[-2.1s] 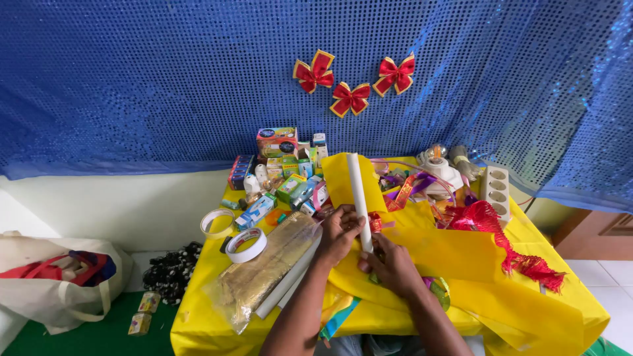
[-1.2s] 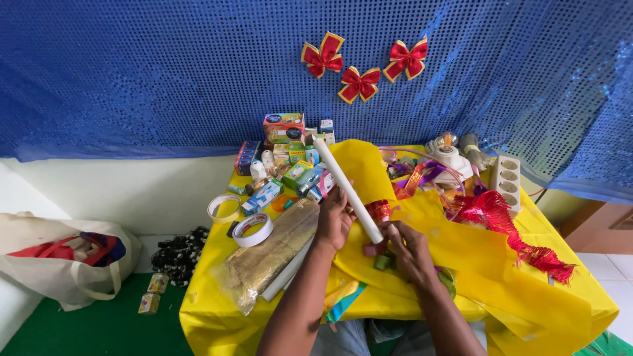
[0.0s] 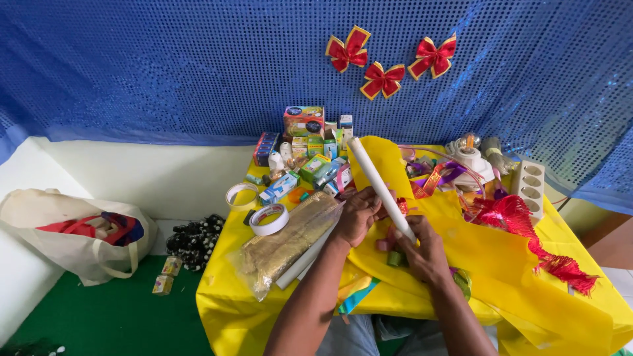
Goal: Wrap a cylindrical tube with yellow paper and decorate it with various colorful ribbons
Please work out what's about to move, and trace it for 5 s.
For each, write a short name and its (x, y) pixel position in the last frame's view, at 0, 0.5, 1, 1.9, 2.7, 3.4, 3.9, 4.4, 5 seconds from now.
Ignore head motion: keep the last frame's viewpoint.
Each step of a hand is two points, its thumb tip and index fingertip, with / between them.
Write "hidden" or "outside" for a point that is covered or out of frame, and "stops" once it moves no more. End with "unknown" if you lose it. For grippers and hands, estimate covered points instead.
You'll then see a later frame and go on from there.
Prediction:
white cylindrical tube: (382, 190) (439, 155) (442, 189) (354, 188) (352, 187) (380, 201) (374, 198) (389, 197) (373, 198)
small yellow paper sheet: (388, 174) (381, 175) (382, 170) (379, 173) (422, 148) (418, 210) (405, 186) (400, 192) (394, 193)
left hand: (383, 198)/(387, 186) (364, 168)/(369, 156) (397, 201)/(396, 193) (352, 174)/(355, 170) (348, 178)/(359, 185) (384, 185)/(397, 192) (372, 179)/(385, 181) (370, 179)/(379, 177) (361, 182)/(367, 178)
right hand: (397, 234)/(401, 223) (436, 213)/(431, 202) (422, 245)/(420, 231) (394, 218)/(390, 215) (454, 135)/(452, 117) (439, 154)/(429, 144) (387, 242)/(396, 222) (396, 233)/(394, 219) (382, 240)/(384, 223)

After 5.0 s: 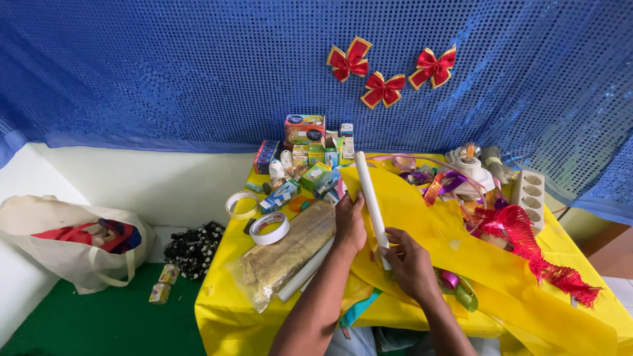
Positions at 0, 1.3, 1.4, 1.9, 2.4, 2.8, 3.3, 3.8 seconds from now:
white cylindrical tube: (373, 208) (353, 210) stops
small yellow paper sheet: (394, 203) (373, 192) (371, 194) (368, 194) (363, 192) stops
left hand: (361, 191)/(367, 187) (339, 190)/(336, 184) (331, 188)/(335, 185) (326, 191)/(322, 178) (329, 190)/(318, 177) (336, 191)/(330, 182) stops
right hand: (381, 250)/(383, 233) (393, 250)/(390, 233) (393, 251)/(391, 234) (388, 252)/(388, 236) (388, 252)/(389, 239) (388, 250)/(386, 240) (398, 245)/(390, 237) (393, 248)/(388, 239)

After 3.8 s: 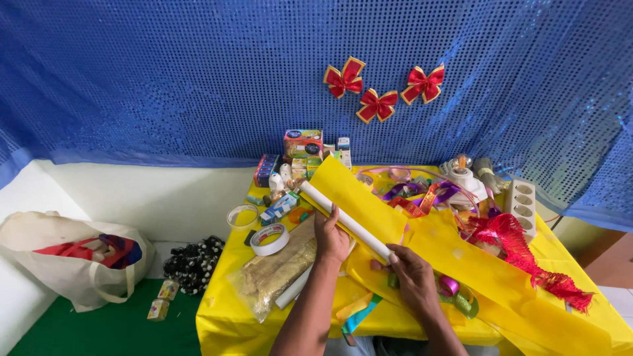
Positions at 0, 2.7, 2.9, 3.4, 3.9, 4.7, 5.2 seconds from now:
white cylindrical tube: (348, 222) (355, 215) (359, 204) (369, 196) (366, 205) stops
small yellow paper sheet: (356, 203) (376, 208) (383, 204) (391, 202) (379, 185) (365, 193) (368, 198)
left hand: (336, 205)/(328, 194) (525, 279)/(520, 271) (423, 201)/(421, 197) (359, 196)/(377, 198) (349, 195)/(349, 189) (346, 196)/(343, 196) (342, 199)/(339, 196)
right hand: (390, 257)/(385, 248) (403, 248)/(404, 238) (411, 241)/(412, 231) (421, 225)/(418, 217) (417, 219)/(409, 216) (406, 228)/(404, 226) (406, 229)/(402, 227)

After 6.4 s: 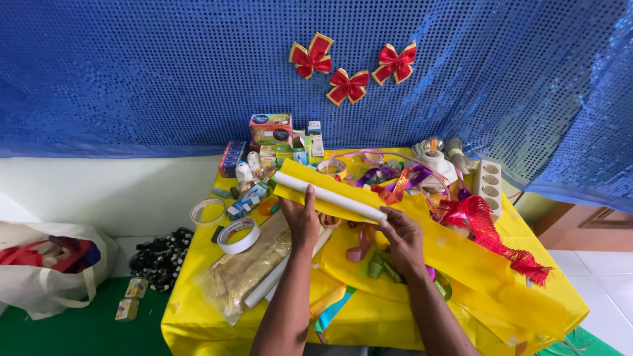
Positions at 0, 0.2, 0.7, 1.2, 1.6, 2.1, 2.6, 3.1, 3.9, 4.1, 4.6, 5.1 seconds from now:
left hand: (312, 187)/(287, 173) (309, 186)/(284, 175) (308, 186)/(283, 176) (300, 184)/(294, 174) (281, 186)/(289, 176) (307, 195)/(299, 174) (324, 200)/(311, 178) (312, 188)/(307, 181) (305, 185)/(303, 179) (298, 186)/(297, 181) stops
right hand: (380, 221)/(382, 208) (370, 230)/(377, 208) (370, 228)/(376, 206) (384, 219)/(380, 210) (381, 219)/(375, 213) (385, 219)/(384, 215) (392, 216)/(388, 214) (388, 219)/(385, 215) (383, 222)/(380, 217) (373, 231)/(380, 207) (376, 225)/(381, 212) (385, 221)/(385, 211)

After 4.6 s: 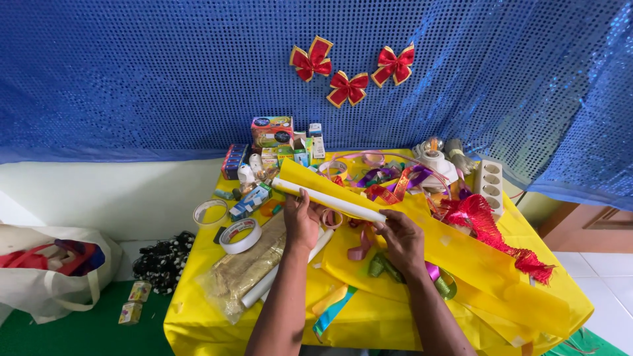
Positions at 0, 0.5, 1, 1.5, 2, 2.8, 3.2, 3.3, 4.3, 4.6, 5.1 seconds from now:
small yellow paper sheet: (332, 191) (336, 192) (335, 193) (339, 192) (344, 194) (337, 206) (336, 210) (336, 210) (331, 208) (329, 206) (328, 200)
left hand: (303, 188)/(300, 180) (302, 185)/(298, 177) (306, 188)/(300, 182) (335, 195)/(315, 182) (337, 197)/(327, 191) (337, 203)/(325, 193) (334, 203)/(324, 197) (332, 203)/(322, 199) (337, 207)/(331, 204) (333, 205)/(327, 203) (312, 192)/(308, 191)
right hand: (376, 224)/(380, 211) (384, 220)/(384, 210) (382, 218)/(383, 212) (387, 217)/(388, 213) (390, 218)/(412, 197) (379, 222)/(383, 217) (374, 231)/(376, 220) (375, 231)/(376, 221) (376, 226)/(375, 221) (369, 228)/(372, 218) (374, 227)/(387, 207)

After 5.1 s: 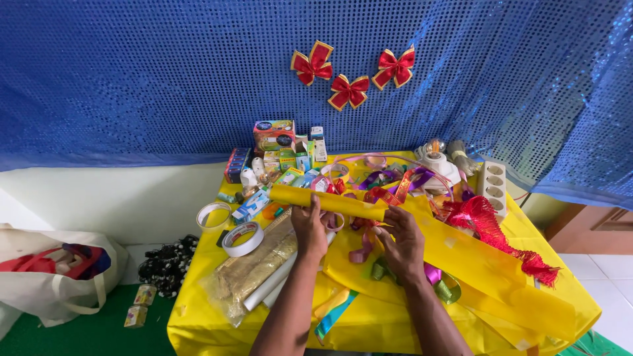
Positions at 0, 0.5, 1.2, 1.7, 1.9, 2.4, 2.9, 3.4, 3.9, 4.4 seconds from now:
left hand: (313, 194)/(309, 193) (320, 196)/(311, 193) (321, 196)/(312, 193) (319, 196)/(311, 194) (313, 194)/(305, 192) (313, 194)/(308, 188) (306, 195)/(300, 190) (317, 196)/(308, 192) (330, 201)/(322, 192) (333, 203)/(324, 197)
right hand: (375, 229)/(388, 208) (377, 226)/(380, 219) (378, 224)/(379, 226) (375, 225)/(378, 226) (375, 225)/(379, 222) (383, 223)/(383, 223) (376, 225)/(380, 221) (376, 227)/(383, 212) (379, 224)/(382, 214) (381, 221)/(380, 220)

